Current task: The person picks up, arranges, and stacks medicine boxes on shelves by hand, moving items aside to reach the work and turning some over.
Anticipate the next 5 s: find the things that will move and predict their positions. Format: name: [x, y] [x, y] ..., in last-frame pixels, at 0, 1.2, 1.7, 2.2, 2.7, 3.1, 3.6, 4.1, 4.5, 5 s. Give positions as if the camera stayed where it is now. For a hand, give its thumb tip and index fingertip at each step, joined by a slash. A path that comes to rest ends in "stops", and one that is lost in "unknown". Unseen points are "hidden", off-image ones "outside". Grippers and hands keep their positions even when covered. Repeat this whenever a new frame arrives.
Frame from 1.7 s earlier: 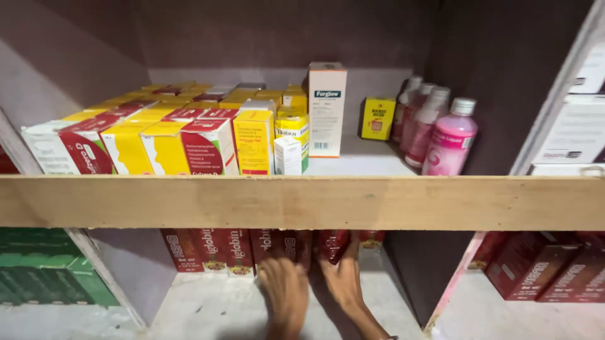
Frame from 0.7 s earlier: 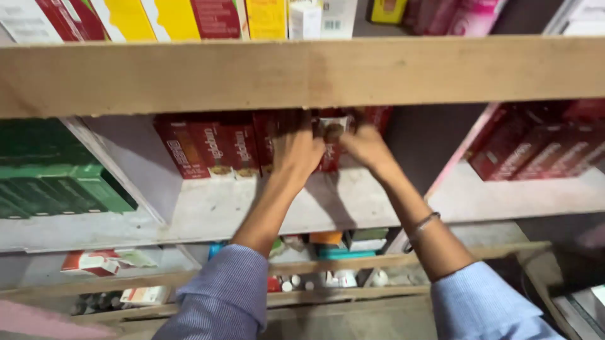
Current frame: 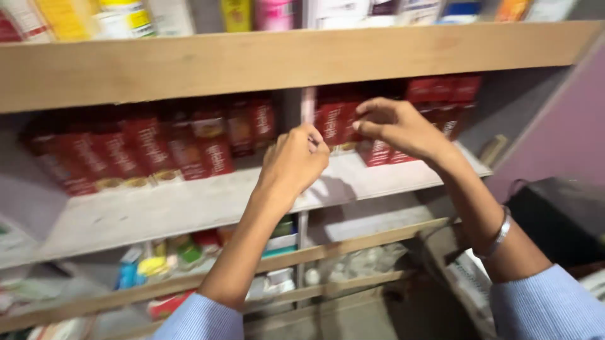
pair of red Iglobin boxes: [454, 90] [464, 100] [474, 106] [485, 112] [508, 147] [430, 247] [259, 262] [253, 166] [261, 153] [263, 151]
red Iglobin box: [422, 91] hidden hidden [445, 119] [446, 152] [355, 252] [187, 273] [210, 186] [224, 162] [229, 160]
left hand: [321, 145]/[316, 142] [435, 97]/[409, 78] [427, 91]/[401, 91] [439, 99]/[413, 115] [441, 151]/[400, 132] [355, 241]/[336, 209] [195, 248]/[202, 231] [205, 168]/[218, 178] [216, 135]/[218, 165] [218, 121]/[219, 143]
right hand: [359, 126]/[357, 116] [472, 93]/[491, 86] [473, 100]/[467, 104] [499, 98]/[488, 108] [522, 145]/[510, 145] [461, 230]/[451, 219] [298, 234]/[308, 227] [267, 152]/[281, 143] [269, 144]/[291, 123] [258, 154]/[298, 123]

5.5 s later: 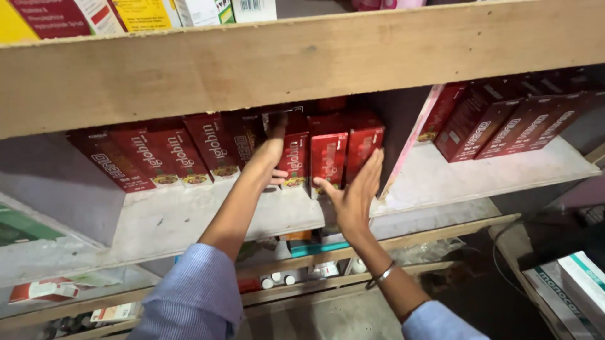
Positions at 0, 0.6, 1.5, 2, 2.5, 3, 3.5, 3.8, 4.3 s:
pair of red Iglobin boxes: [345, 156] [339, 139] [332, 138] [316, 141] [319, 141] stops
red Iglobin box: [294, 159] [293, 152] [295, 170] [281, 170] [269, 172] [165, 189] [145, 183] [132, 180] [110, 174]
left hand: [283, 116]/[274, 137] [286, 117]/[292, 139] [305, 173]/[285, 115] [282, 165]/[275, 106] [265, 171]/[249, 102] [129, 179]/[129, 128] [112, 170]/[103, 135] [98, 175]/[79, 130] [336, 229]/[343, 201]
right hand: [316, 180]/[379, 150] [312, 165]/[366, 138] [308, 164]/[355, 153] [319, 153]/[341, 142] [327, 158]/[344, 145] [221, 216]/[229, 205] [132, 208]/[138, 195] [150, 207]/[166, 190] [365, 238]/[355, 223]

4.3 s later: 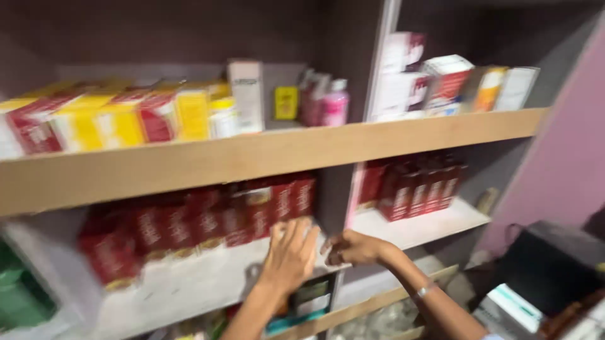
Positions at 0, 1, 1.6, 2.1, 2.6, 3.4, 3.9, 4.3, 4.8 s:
pair of maroon Hemo boxes: [406, 196] [406, 199] [417, 185] [427, 200] [393, 252] [178, 239] [169, 247] stops
left hand: [312, 248]/[315, 227] [411, 195]/[397, 165] [413, 208]/[416, 169] [413, 216]/[420, 179] [388, 275]/[383, 222] [148, 260]/[150, 208] [141, 252]/[141, 203] [143, 252]/[143, 200] [140, 249]/[140, 196]
right hand: [333, 263]/[325, 256] [429, 205]/[421, 166] [435, 191]/[424, 166] [449, 208]/[441, 178] [423, 260]/[403, 212] [203, 246]/[187, 199] [184, 243]/[167, 200] [192, 241]/[159, 200] [190, 251]/[216, 221]

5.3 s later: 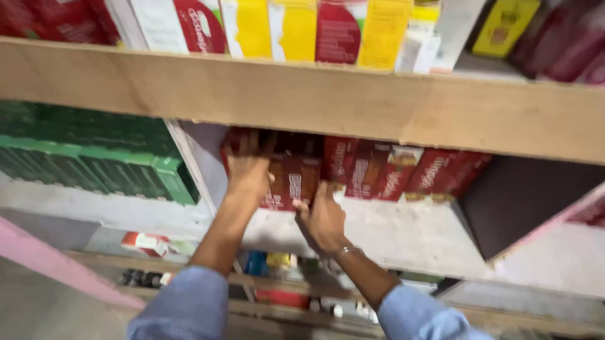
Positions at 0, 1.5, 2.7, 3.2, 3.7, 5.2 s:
pair of maroon Hemo boxes: hidden outside outside [595, 283] [398, 210] [333, 188]
left hand: [270, 178]/[273, 129] outside outside [575, 283]/[508, 245] [369, 198]/[349, 180] [491, 275]/[473, 256]
right hand: [297, 204]/[319, 191] outside outside outside [458, 213]/[419, 191] [514, 249]/[506, 231]

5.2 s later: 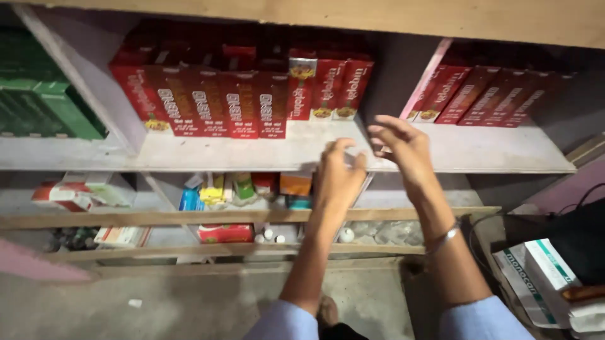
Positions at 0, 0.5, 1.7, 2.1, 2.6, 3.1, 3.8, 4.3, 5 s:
pair of maroon Hemo boxes: [525, 97] [525, 97] [530, 108] [561, 116] [539, 133] [384, 161] [300, 125] [335, 109] [306, 110]
left hand: [362, 155]/[351, 143] [523, 118]/[507, 86] [528, 103]/[518, 82] [557, 126]/[555, 86] [525, 151]/[521, 98] [372, 182]/[359, 124] [290, 134]/[281, 76] [322, 115]/[317, 57] [296, 112]/[306, 56]
right hand: [379, 132]/[377, 120] [538, 103]/[535, 96] [566, 89]/[543, 89] outside/[601, 89] outside/[564, 103] [453, 103]/[419, 117] [366, 75]/[337, 89] [402, 61]/[377, 80] [354, 65]/[357, 70]

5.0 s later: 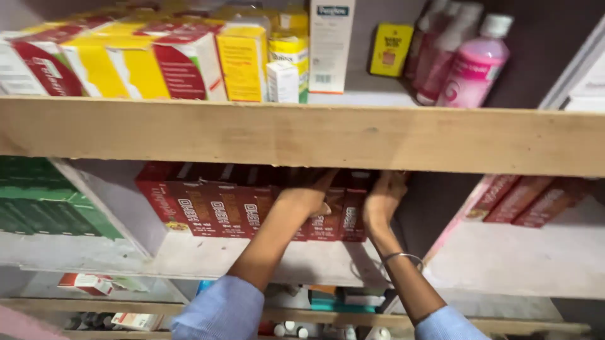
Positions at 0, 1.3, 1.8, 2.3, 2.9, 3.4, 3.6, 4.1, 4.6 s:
pair of maroon Hemo boxes: [531, 200] [531, 200] [531, 200] [531, 200] [528, 210] [563, 204] [588, 216] [567, 286] [394, 267]
left hand: [328, 213]/[338, 158] [369, 221]/[355, 168] [481, 245]/[451, 217] [601, 223]/[575, 205] [524, 199]/[517, 174] [541, 211]/[562, 175] [569, 229]/[584, 182] [582, 316]/[559, 235] [380, 289]/[390, 212]
right hand: [389, 168]/[392, 166] [357, 225]/[377, 205] [535, 264]/[504, 248] outside/[590, 193] [536, 205]/[544, 196] [562, 216]/[581, 171] [598, 237]/[594, 194] outside/[573, 241] [422, 291]/[430, 218]

